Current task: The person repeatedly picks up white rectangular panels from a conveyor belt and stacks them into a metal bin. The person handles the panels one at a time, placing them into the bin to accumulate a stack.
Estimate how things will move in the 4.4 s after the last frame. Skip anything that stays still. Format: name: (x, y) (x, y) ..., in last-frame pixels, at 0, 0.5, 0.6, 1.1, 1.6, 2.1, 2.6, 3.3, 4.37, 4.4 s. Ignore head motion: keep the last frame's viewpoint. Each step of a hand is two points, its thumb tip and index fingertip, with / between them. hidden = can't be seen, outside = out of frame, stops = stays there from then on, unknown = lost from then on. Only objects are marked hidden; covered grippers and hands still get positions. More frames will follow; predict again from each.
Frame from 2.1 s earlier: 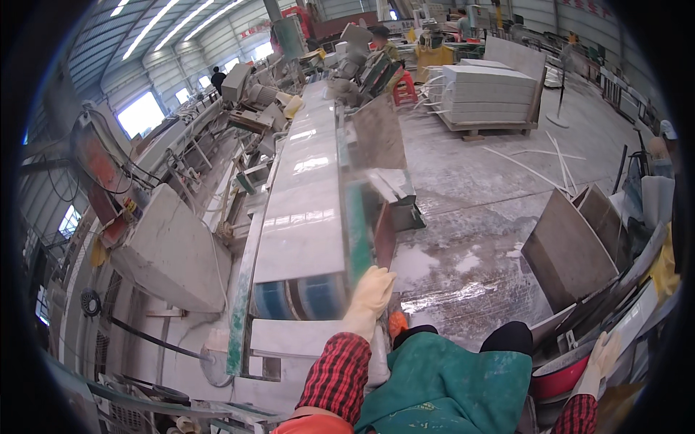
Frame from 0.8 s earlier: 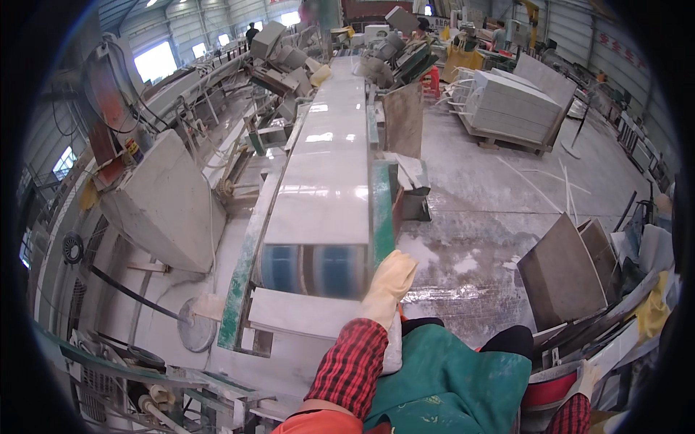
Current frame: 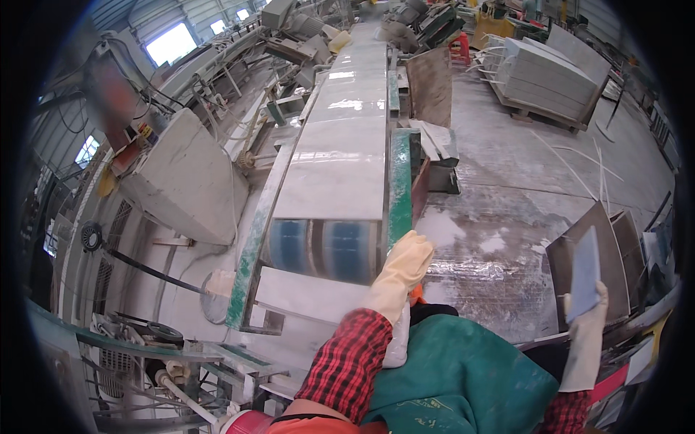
white rectangular panel: (584, 271) (546, 287) (550, 281) (562, 246) (520, 216) (318, 222) (317, 227) (322, 222) (342, 213) (342, 213)
left hand: (432, 250)/(435, 246) (429, 251)/(432, 248) (429, 250)/(431, 246) (553, 243)/(545, 247) (506, 210)/(500, 201) (306, 227)/(308, 217) (305, 231)/(311, 226) (314, 223)/(322, 232) (411, 231)/(412, 212) (423, 235)/(426, 216)
right hand: (600, 281)/(590, 281) (550, 291)/(546, 286) (547, 289)/(546, 281) (537, 293)/(550, 266) (558, 276)/(570, 258) (548, 271)/(551, 255) (541, 274)/(545, 260) (542, 274)/(546, 259) (600, 377)/(613, 378) (600, 377)/(612, 378)

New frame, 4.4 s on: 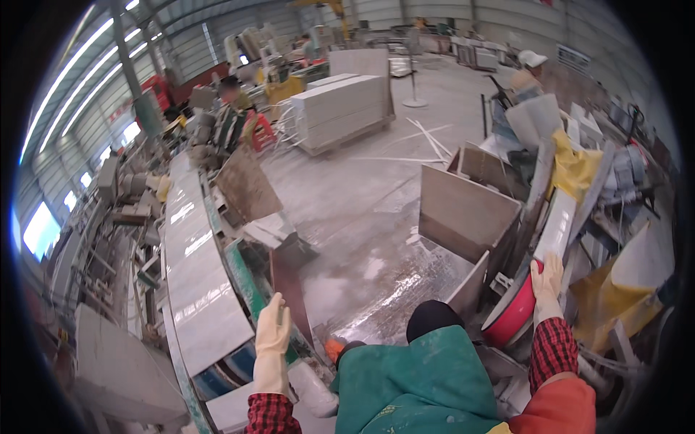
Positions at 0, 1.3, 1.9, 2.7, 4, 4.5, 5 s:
white rectangular panel: (556, 230) (555, 234) (553, 240) (548, 252) (377, 240) (354, 243) (232, 318)
left hand: (281, 314)/(273, 300) (287, 314)/(283, 309) (287, 315)/(283, 311) (286, 312)/(286, 308) (339, 265)/(340, 267) (351, 255)/(355, 248) (222, 332)/(224, 326)
right hand: (534, 264)/(547, 252) (526, 259)/(540, 253) (524, 267)/(537, 258) (531, 274)/(551, 263) (389, 277)/(384, 257) (391, 285)/(378, 261) (393, 252)/(394, 232)

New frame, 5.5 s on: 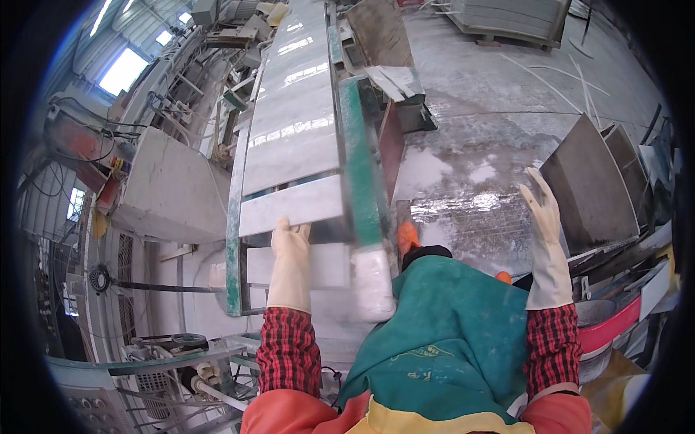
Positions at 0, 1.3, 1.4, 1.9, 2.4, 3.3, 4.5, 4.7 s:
white rectangular panel: (291, 205) (297, 192) (292, 195) (292, 182) stops
left hand: (282, 217)/(286, 212) (277, 208)/(282, 226) (278, 206)/(284, 220) (388, 191)/(389, 168) (384, 190)/(381, 168) (382, 189)/(381, 170) stops
right hand: (523, 189)/(529, 169) (574, 206)/(581, 192) (604, 232)/(615, 221) (631, 297)/(632, 304) (633, 295)/(638, 300) (629, 296)/(638, 296) (624, 299)/(631, 301) (623, 300)/(630, 301)

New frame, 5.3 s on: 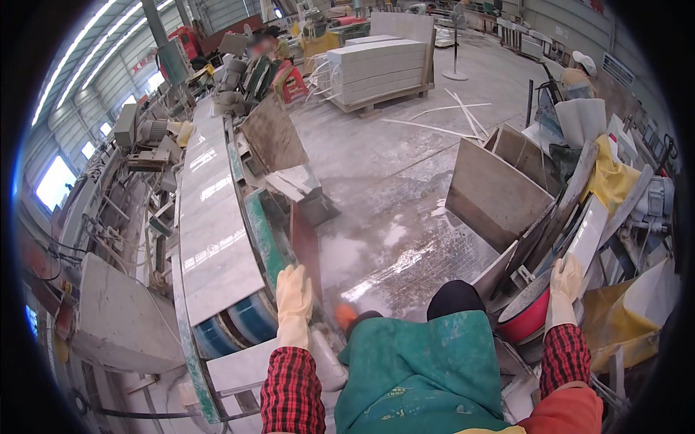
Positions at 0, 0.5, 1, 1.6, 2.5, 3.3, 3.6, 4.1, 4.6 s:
white rectangular panel: (585, 239) (584, 241) (583, 244) (581, 248) (587, 242) (428, 224) (427, 206) (442, 216) (449, 249)
left hand: (307, 281)/(301, 268) (308, 280)/(302, 268) (308, 281)/(302, 268) (310, 280)/(303, 268) (309, 278)/(306, 276) (315, 275)/(313, 264) (398, 220)/(394, 216) (386, 223)/(390, 217) (395, 252)/(400, 246)
right hand: (563, 261)/(569, 256) (559, 265)/(566, 259) (557, 268)/(562, 262) (554, 273)/(558, 266) (562, 259)/(570, 253) (442, 242)/(440, 230) (416, 260)/(421, 227) (431, 238)/(430, 207) (436, 214)/(440, 202)

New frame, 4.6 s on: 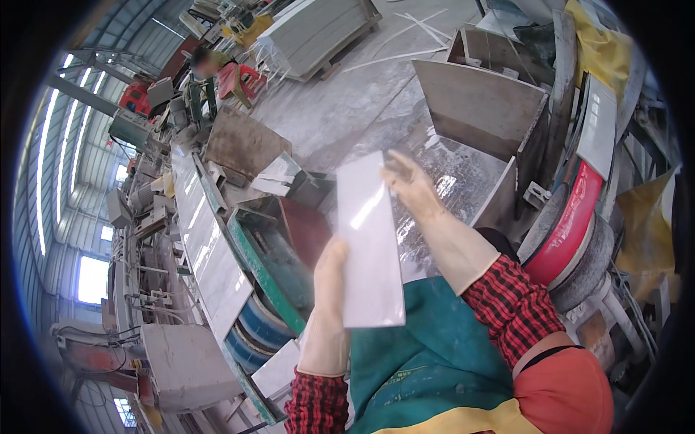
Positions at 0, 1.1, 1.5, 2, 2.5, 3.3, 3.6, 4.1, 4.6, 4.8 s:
white rectangular panel: (369, 241) (351, 213) (338, 220) (251, 305) (251, 326) (244, 314) (246, 313) (241, 313) stops
white rectangular panel: (597, 125) (597, 125) (597, 125) (597, 125) (597, 125) (597, 125) (597, 125) (597, 125) (589, 156) (593, 145)
left hand: (344, 241)/(355, 226) (321, 210)/(324, 205) (324, 227)/(333, 214) (250, 315)/(247, 307) (250, 332)/(254, 327) (242, 321)/(251, 321) (245, 322)/(258, 329) (248, 324)/(261, 332) (297, 283)/(280, 271) (300, 286)/(286, 277)
right hand: (381, 176)/(390, 154) (367, 211)/(355, 197) (363, 213)/(349, 200) (369, 202)/(363, 190) (368, 204)/(365, 197) (367, 209)/(364, 202) (366, 212)/(364, 203) (456, 149)/(455, 130) (564, 174)/(588, 155) (572, 177)/(590, 165)

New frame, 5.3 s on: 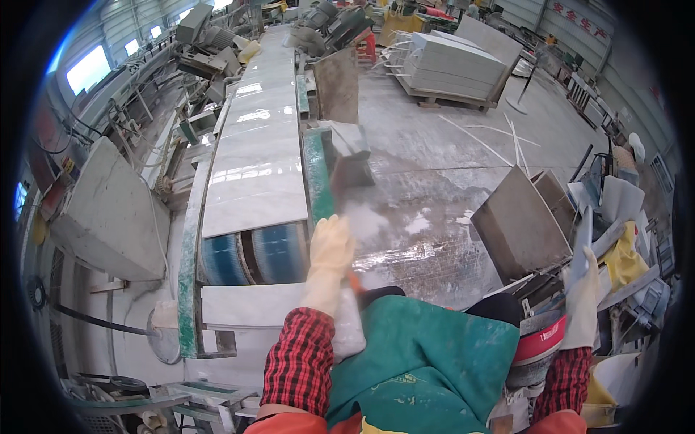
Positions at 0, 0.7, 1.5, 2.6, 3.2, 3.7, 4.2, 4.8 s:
white rectangular panel: (581, 247) (482, 227) (381, 184) (247, 243) (257, 238) (256, 234) stops
left hand: (351, 239)/(347, 221) (356, 235)/(360, 218) (354, 182)/(351, 175) (244, 244)/(238, 242) (232, 251)/(231, 261) (305, 234)/(281, 225) (250, 229)/(232, 218) (277, 215)/(269, 202)
right hand: (588, 250)/(583, 250) (482, 238)/(478, 238) (484, 227)/(485, 215) (473, 231)/(470, 223) (474, 234)/(471, 225) (482, 234)/(477, 228) (570, 285)/(579, 278) (573, 308)/(583, 302)

